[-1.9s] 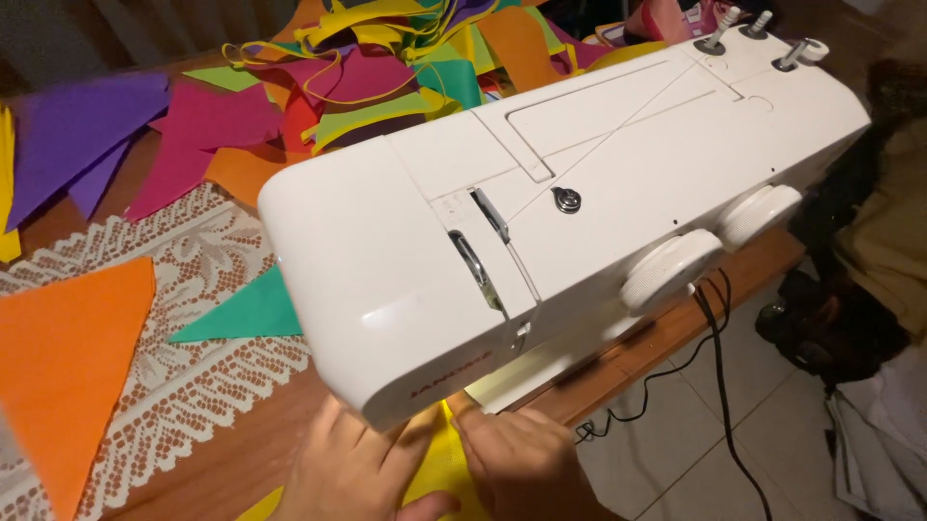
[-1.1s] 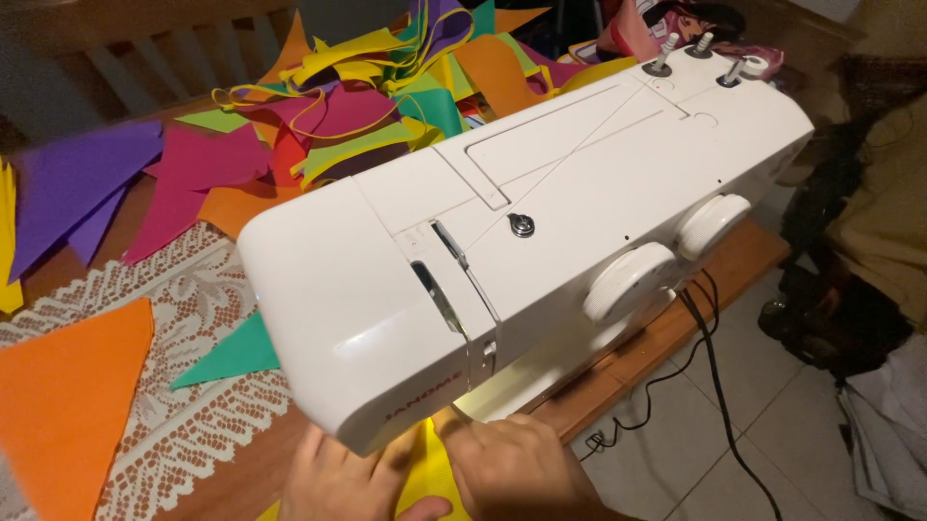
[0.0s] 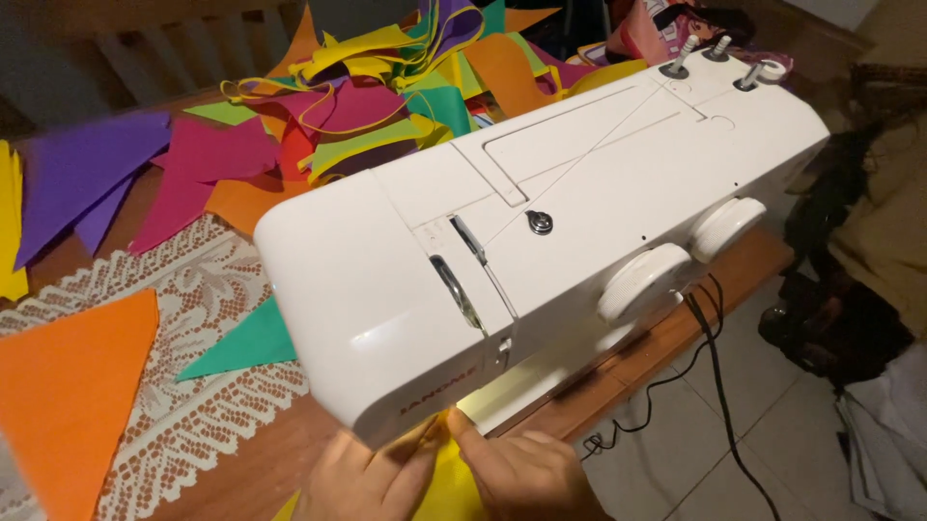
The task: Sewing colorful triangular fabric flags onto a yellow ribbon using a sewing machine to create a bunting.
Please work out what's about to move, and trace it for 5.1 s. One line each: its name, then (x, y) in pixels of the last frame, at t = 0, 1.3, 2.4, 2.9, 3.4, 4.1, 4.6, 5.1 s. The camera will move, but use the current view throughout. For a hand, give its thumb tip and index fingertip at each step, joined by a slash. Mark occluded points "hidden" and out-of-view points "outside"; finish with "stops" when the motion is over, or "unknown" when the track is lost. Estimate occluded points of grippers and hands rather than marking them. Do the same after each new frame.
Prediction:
yellow triangular fabric flag: (439, 485) (384, 468) (388, 465) (371, 468) (325, 449) (330, 457) (320, 449) (294, 448)
yellow ribbon: (446, 428) (457, 416) (442, 434) (433, 429) (477, 435) (455, 442) (449, 439) (435, 427)
left hand: (421, 444)/(434, 427) (418, 458)/(432, 420) (423, 438)/(434, 406) (397, 438)/(406, 406) (433, 459)/(436, 423) (466, 500)/(450, 418) (455, 478)/(438, 408) (444, 470)/(423, 402)
right hand: (470, 461)/(462, 413) (464, 442)/(467, 403) (476, 448)/(455, 401) (455, 452)/(445, 404) (489, 454)/(465, 403) (495, 470)/(464, 405) (482, 478)/(450, 398) (457, 454)/(451, 407)

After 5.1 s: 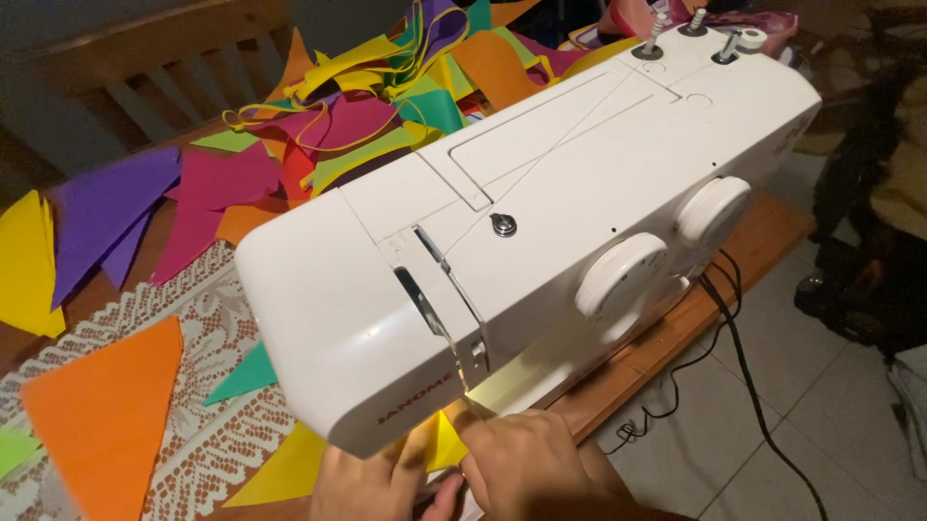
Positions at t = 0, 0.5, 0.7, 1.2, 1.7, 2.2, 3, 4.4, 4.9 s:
yellow triangular fabric flag: (310, 460) (311, 461) (310, 458) (306, 454) (297, 440) (291, 432) (286, 428) (275, 417) (279, 422)
yellow ribbon: (448, 430) (461, 431) (459, 446) (458, 433) (446, 422) (460, 425) (449, 418) (461, 419) (457, 425)
left hand: (457, 472)/(430, 407) (465, 493)/(443, 424) (465, 503)/(444, 426) (465, 490)/(448, 412) (459, 478)/(433, 407) (460, 486)/(432, 413) (461, 489)/(435, 410) (457, 520)/(449, 413) outside/(445, 407)
right hand: (471, 455)/(462, 410) (488, 450)/(472, 400) (480, 466)/(464, 404) (490, 447)/(460, 406) (479, 453)/(457, 410) (473, 442)/(466, 408) (483, 453)/(458, 408) (482, 465)/(471, 429) (487, 453)/(468, 431)

